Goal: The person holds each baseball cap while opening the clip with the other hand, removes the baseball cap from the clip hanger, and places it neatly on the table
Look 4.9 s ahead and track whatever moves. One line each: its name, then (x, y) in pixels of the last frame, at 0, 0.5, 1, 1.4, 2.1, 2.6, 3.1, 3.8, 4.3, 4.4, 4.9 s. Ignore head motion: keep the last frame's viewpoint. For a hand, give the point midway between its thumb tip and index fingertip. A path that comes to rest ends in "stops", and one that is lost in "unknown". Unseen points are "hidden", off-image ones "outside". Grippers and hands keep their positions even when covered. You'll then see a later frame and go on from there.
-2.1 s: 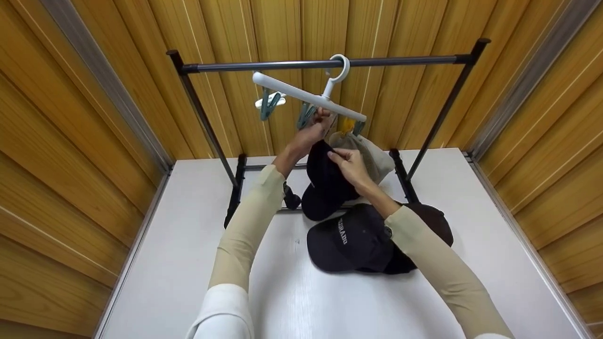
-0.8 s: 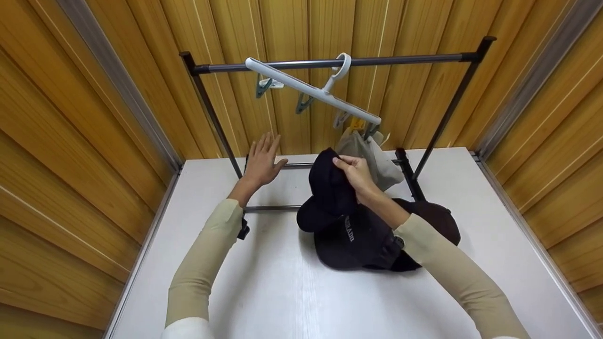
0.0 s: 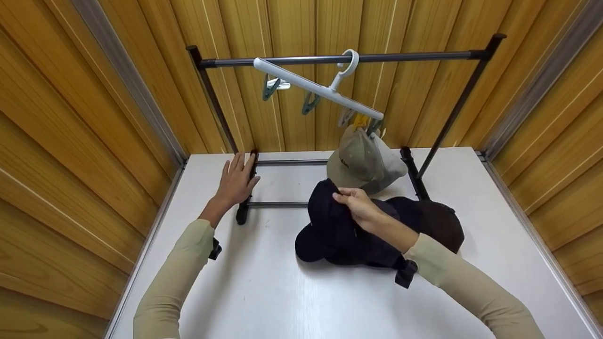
black baseball cap with white logo: (326, 224) (333, 229) (336, 235) stops
khaki baseball cap: (352, 161) (352, 161) (352, 161) (352, 161) (352, 161) (352, 161) (361, 147) (348, 146) (344, 147) (343, 151) (343, 159)
left hand: (262, 168) (265, 171) (271, 171) (275, 172) (324, 166) (363, 145) (362, 122) (366, 119) (364, 120) stops
right hand: (336, 196) (351, 208) (366, 217) (370, 220) (380, 211) (390, 173) (376, 149) (361, 149) (352, 161) stops

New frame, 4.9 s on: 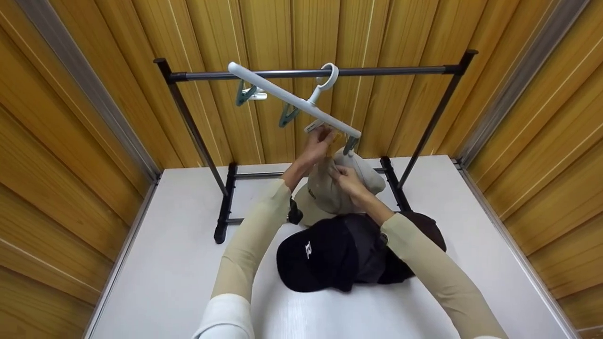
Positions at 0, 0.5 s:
left hand: (341, 134) (320, 147)

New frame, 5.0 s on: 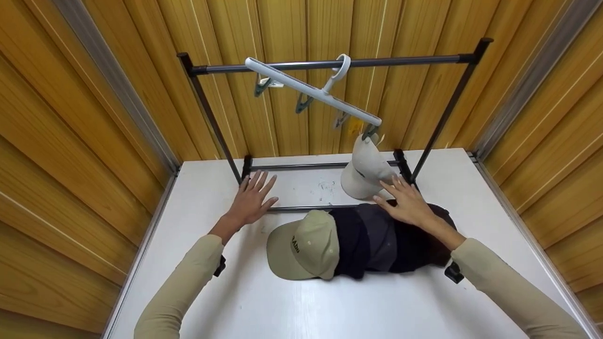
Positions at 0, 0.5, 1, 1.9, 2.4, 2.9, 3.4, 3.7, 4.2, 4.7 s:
white baseball cap: (367, 170) (367, 170) (367, 170) (367, 170) (365, 167) (358, 168) (354, 170) (353, 171) (347, 172) (346, 174)
white clip hanger: (318, 94) (318, 94) (318, 94) (319, 96) (324, 98) (322, 95) (323, 98) (331, 100) stops
left hand: (281, 190) (305, 183) (344, 164) (377, 126) (385, 132) (380, 133) (385, 129) (382, 125) (328, 151) (251, 184)
right hand: (383, 193) (388, 195) (391, 195) (394, 165) (381, 157) (370, 160) (366, 166) (367, 169) (366, 174) (366, 166)

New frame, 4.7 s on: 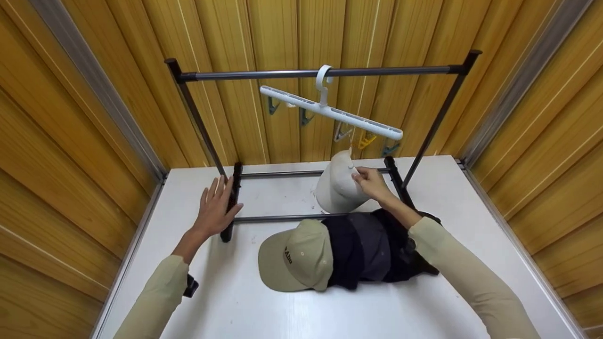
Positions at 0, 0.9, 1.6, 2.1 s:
white baseball cap: (340, 186) (318, 178) (283, 213) (271, 244)
left hand: (241, 194) (208, 223) (213, 228) (211, 231)
right hand: (358, 175) (340, 154) (298, 186) (280, 225)

